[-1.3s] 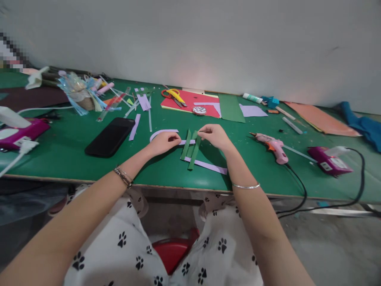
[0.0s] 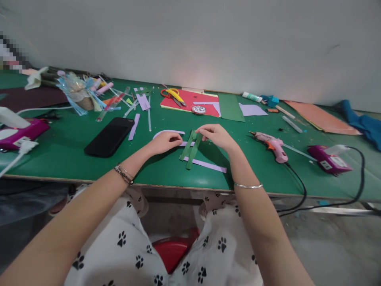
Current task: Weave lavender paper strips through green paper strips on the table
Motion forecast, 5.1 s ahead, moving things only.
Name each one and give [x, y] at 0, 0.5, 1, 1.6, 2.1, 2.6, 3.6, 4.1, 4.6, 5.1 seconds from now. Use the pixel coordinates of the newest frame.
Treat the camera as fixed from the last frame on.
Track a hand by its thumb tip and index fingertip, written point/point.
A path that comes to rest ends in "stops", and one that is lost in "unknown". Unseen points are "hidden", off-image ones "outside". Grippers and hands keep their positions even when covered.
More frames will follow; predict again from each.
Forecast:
long folded lavender paper strip: [155, 137] [155, 136] [154, 136] [158, 136] [159, 134] [163, 134] [159, 135] [159, 135] [159, 135] [165, 135]
left hand: [182, 141]/[180, 146] [181, 141]/[180, 146] [180, 141]/[179, 145] [183, 142]/[182, 146] [185, 143]/[183, 148] [187, 144]/[185, 148] [185, 141]/[183, 146] [184, 142]/[183, 146] [184, 140]/[181, 145] [187, 147]/[187, 151]
right hand: [200, 131]/[195, 135] [201, 134]/[196, 131] [201, 132]/[197, 129] [199, 134]/[195, 128] [198, 137]/[194, 131] [197, 136]/[195, 130] [206, 142]/[193, 138] [201, 148]/[196, 147] [206, 143]/[205, 144] [200, 144]/[197, 142]

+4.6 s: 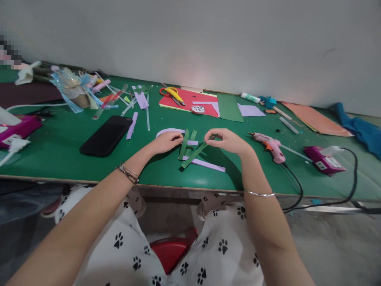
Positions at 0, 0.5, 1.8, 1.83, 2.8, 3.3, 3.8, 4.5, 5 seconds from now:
long folded lavender paper strip: [158, 134] [164, 134] [155, 143] stops
folded green paper strip: [193, 156] [189, 152] [196, 151] stops
left hand: [183, 140]/[181, 145] [186, 147]/[186, 151] [184, 171]/[179, 169] [184, 172]/[180, 169] [184, 187]/[188, 164] [186, 190]/[190, 167] [191, 187]/[192, 163] stops
right hand: [206, 143]/[205, 144] [199, 144]/[196, 142] [206, 148]/[200, 144] [206, 148]/[201, 144] [199, 140]/[202, 141] [202, 135]/[203, 135] [204, 134]/[200, 125] [201, 144]/[204, 145] [199, 141]/[196, 134]

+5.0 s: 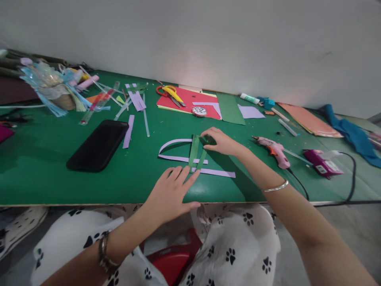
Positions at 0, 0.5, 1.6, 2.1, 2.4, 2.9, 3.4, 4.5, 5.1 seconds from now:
folded green paper strip: [202, 158] [204, 156] [202, 158] [200, 158] [203, 157] [200, 154] [199, 148] stops
straight lavender paper strip: [213, 172] [213, 172] [213, 172] [213, 172] [213, 172] [213, 172] hidden [198, 169] [199, 171]
left hand: [199, 202]/[197, 172] [200, 202]/[196, 171] [197, 202]/[197, 175] [199, 205]/[197, 175] [199, 207]/[198, 176] [198, 205]/[198, 173] [189, 198]/[192, 171] [192, 171]/[189, 164] [190, 171]/[190, 166]
right hand: [203, 147]/[200, 140] [207, 139]/[206, 129] [203, 147]/[201, 139] [200, 147]/[208, 154] [202, 149]/[209, 156] [200, 145]/[203, 148] [195, 168]/[194, 160] [195, 171]/[194, 169] [197, 173]/[193, 172]

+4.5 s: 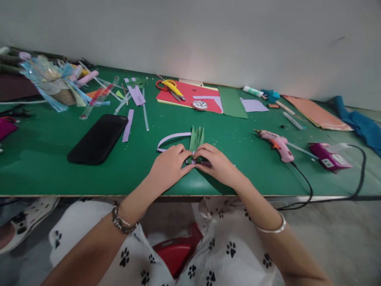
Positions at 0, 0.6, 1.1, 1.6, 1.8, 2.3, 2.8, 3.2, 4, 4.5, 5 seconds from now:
straight lavender paper strip: [197, 162] [198, 164] [196, 163] [202, 163] [202, 163] [202, 164] [197, 162] [203, 163] [202, 163] [202, 165] [211, 165]
left hand: [191, 165]/[189, 157] [189, 164]/[190, 159] [182, 168]/[187, 164] [180, 168]/[190, 163] [179, 169]/[190, 164] [179, 169]/[188, 164] [180, 169]/[188, 165] [185, 171]/[189, 164] [186, 170]/[188, 164] [187, 167]/[190, 164] [196, 181]/[199, 163]
right hand: [195, 164]/[193, 162] [196, 166]/[192, 166] [200, 167]/[188, 168] [204, 168]/[191, 169] [205, 169]/[191, 171] [208, 170]/[194, 171] [208, 170]/[196, 166] [199, 169]/[196, 160] [195, 164]/[195, 161] [200, 166]/[198, 165] [209, 152]/[205, 148]

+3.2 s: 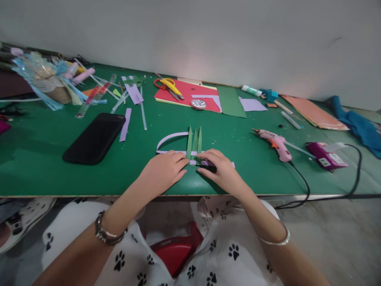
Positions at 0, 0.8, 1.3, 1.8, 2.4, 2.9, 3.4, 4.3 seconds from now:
long folded lavender paper strip: [157, 150] [157, 151] [157, 151] [156, 150] [154, 153] [156, 148] [169, 152] [175, 149]
straight lavender paper strip: [201, 163] [201, 163] [200, 164] [209, 164] stops
left hand: [184, 170]/[187, 163] [185, 169]/[187, 163] [186, 167]/[189, 163] [194, 180]/[198, 162] [206, 198]/[200, 162] stops
right hand: [197, 168]/[195, 160] [193, 164]/[193, 160] [199, 166]/[196, 165] [208, 151]/[203, 147] [200, 151]/[202, 152] [201, 150]/[203, 154] [213, 154]/[215, 153] [169, 139]/[180, 143]

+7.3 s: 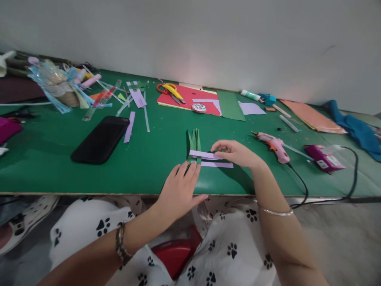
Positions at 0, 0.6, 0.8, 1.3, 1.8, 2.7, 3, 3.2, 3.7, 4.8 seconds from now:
left hand: [206, 194]/[199, 167] [206, 194]/[198, 165] [206, 195]/[197, 167] [206, 194]/[198, 166] [206, 194]/[198, 166] [199, 182]/[189, 156] [199, 184]/[189, 158] [203, 189]/[193, 162] [205, 195]/[196, 166] [203, 196]/[196, 169]
right hand: [214, 154]/[211, 153] [203, 157]/[200, 155] [202, 156]/[198, 153] [206, 156]/[203, 158] [210, 156]/[207, 159] [216, 146]/[211, 149] [201, 161]/[198, 155] [203, 161]/[197, 157] [206, 158]/[195, 155] [204, 155]/[194, 159]

